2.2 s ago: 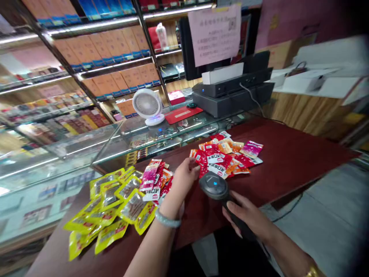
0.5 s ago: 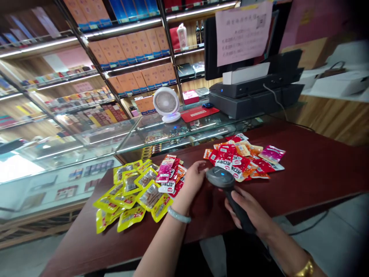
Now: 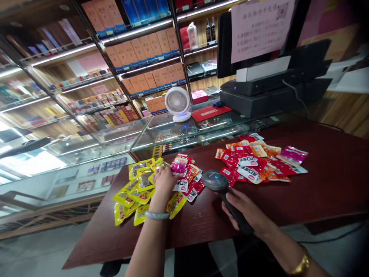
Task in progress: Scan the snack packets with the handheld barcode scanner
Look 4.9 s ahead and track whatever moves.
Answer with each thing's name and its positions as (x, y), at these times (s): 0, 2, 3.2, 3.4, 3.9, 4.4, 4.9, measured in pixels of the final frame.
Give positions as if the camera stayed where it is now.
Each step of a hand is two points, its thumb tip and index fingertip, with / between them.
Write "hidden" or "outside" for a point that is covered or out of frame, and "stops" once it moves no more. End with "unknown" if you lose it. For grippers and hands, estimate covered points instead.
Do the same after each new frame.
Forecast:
handheld barcode scanner: (224, 192) (235, 189) (235, 189) (234, 190) (231, 192) stops
magenta snack packet: (179, 165) (244, 164) stops
red snack packet: hidden (182, 183) (205, 169) (214, 171) (239, 178) stops
red snack packet: hidden hidden hidden (184, 179) (186, 175) (197, 176) (197, 174)
left hand: (179, 173)/(170, 171) (212, 176)/(214, 170) (204, 177)/(199, 170) (213, 179)/(217, 169) (184, 180)/(175, 178) (190, 181)/(187, 175) (191, 183)/(185, 176)
right hand: (225, 193)/(224, 199) (240, 192)/(228, 191) (239, 193)/(227, 192) (238, 193)/(227, 194) (235, 196)/(227, 197) (235, 199)/(230, 202) (235, 198)/(230, 203)

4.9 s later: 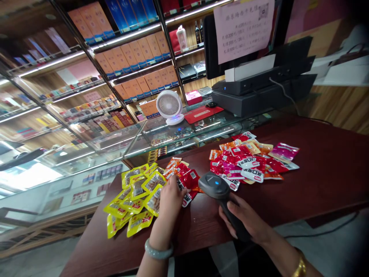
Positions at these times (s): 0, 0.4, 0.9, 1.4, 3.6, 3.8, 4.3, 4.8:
red snack packet: (189, 179) (190, 176) (221, 164) stops
orange snack packet: hidden hidden (198, 182) (192, 174) (204, 155) stops
red snack packet: hidden hidden hidden hidden (192, 175) (198, 174) (199, 173) (200, 172)
left hand: (185, 188)/(179, 181) (189, 185)/(181, 178) (196, 182)/(195, 171) (185, 175)/(183, 174) (189, 171)/(188, 165) (196, 175)/(195, 164) (199, 177)/(194, 161) (201, 181)/(194, 162)

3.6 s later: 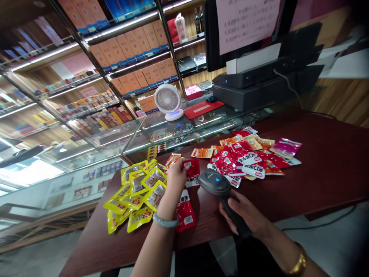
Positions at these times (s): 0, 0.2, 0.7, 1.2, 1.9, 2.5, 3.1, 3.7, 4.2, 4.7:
red snack packet: (191, 171) (198, 170) (199, 169) (200, 169) (213, 159) (224, 157) (221, 160) (221, 160) hidden hidden
orange snack packet: hidden hidden hidden hidden (179, 174) (179, 174) (180, 176) (184, 168) (215, 160) (208, 163)
red snack packet: hidden hidden hidden hidden hidden hidden hidden hidden (178, 165) (187, 168)
left hand: (189, 167)/(188, 161) (195, 171)/(195, 160) (199, 173)/(194, 157) (201, 177)/(194, 158) (214, 169)/(204, 153) (227, 165)/(218, 149) (179, 180)/(170, 173) (180, 166)/(174, 164) (200, 161)/(199, 155) (189, 170)/(177, 165)
right hand: (227, 198)/(221, 201) (227, 197)/(222, 201) (228, 197)/(222, 201) (227, 198)/(222, 199) (228, 198)/(224, 201) (228, 196)/(223, 199) (228, 197)/(222, 200) (224, 195)/(216, 194) stops

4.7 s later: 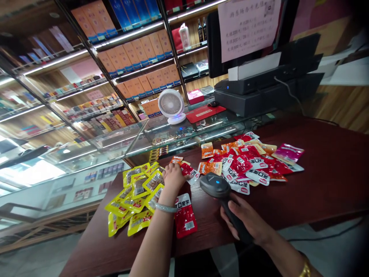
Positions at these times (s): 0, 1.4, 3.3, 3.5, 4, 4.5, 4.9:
handheld barcode scanner: (223, 197) (223, 199) (223, 202) (223, 201) (205, 167) (207, 165) (204, 173)
red snack packet: (189, 172) (218, 167) (221, 169) hidden hidden hidden hidden
red snack packet: (185, 215) (185, 215) hidden (210, 166) hidden hidden hidden
left hand: (190, 174)/(179, 168) (203, 171)/(202, 162) unknown
right hand: (227, 201)/(217, 198) (227, 204)/(223, 208) (227, 208)/(224, 214) (227, 206)/(224, 212) (205, 166)/(209, 175) (208, 163)/(212, 171) (205, 173)/(206, 177)

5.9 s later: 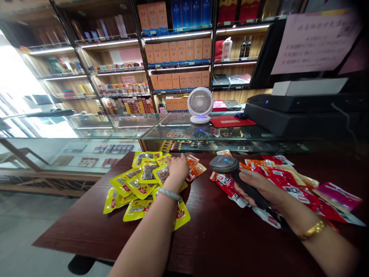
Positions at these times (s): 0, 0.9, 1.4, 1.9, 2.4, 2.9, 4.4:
handheld barcode scanner: (234, 174) (231, 179) (233, 178) (233, 178) (235, 174) (234, 174) (230, 180)
orange snack packet: (193, 163) (206, 159) hidden hidden hidden hidden hidden
orange snack packet: (197, 171) (197, 171) (198, 170) (202, 165) (204, 167) (220, 178) hidden
left hand: (189, 167)/(183, 155) (203, 155)/(205, 161) (195, 172)/(188, 167) (197, 159)/(197, 160) (199, 162)/(198, 163) (216, 174)/(219, 166) unknown
right hand: (237, 173)/(236, 181) (235, 179)/(228, 182) (238, 176)/(233, 182) (237, 177)/(235, 183) (238, 173)/(237, 180) (239, 176)/(233, 180) (233, 184)/(227, 185)

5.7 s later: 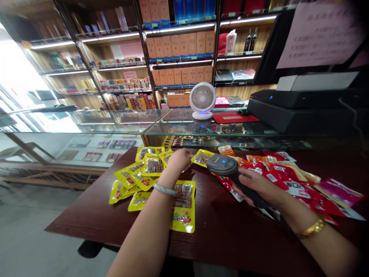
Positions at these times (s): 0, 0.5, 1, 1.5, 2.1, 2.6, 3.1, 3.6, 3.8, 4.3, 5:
handheld barcode scanner: (232, 173) (231, 176) (229, 179) (230, 176) (226, 181) (215, 166) (211, 170) (214, 170) (218, 168) (216, 171) (214, 173)
yellow snack packet: (183, 205) (183, 205) (199, 186) (211, 181) (211, 186) stops
yellow snack packet: (167, 158) (167, 158) (167, 158) (167, 158) (167, 158) (174, 158) (179, 151) (194, 158) (192, 158) (205, 179) (205, 179)
yellow snack packet: (153, 165) (153, 165) (153, 165) (153, 165) (153, 165) (153, 165) (153, 165) (153, 165) (153, 165) (153, 166) (184, 169)
left hand: (193, 158)/(192, 158) (188, 184)/(190, 182) (197, 164)/(196, 167) (204, 157)/(204, 159) (176, 159)/(165, 150) (181, 154)/(172, 149) (184, 147)/(177, 146) (197, 156)/(193, 152) (195, 155)/(193, 152) (177, 157)/(174, 155) (183, 151)/(179, 156)
right hand: (236, 177)/(228, 177) (234, 180)/(226, 180) (233, 183)/(223, 181) (235, 181)/(224, 178) (230, 183)/(219, 179) (216, 167)/(217, 174) (211, 172)/(210, 175) (216, 172)/(213, 174) (219, 170)/(218, 175) (217, 172)/(213, 172) (216, 174)/(211, 175)

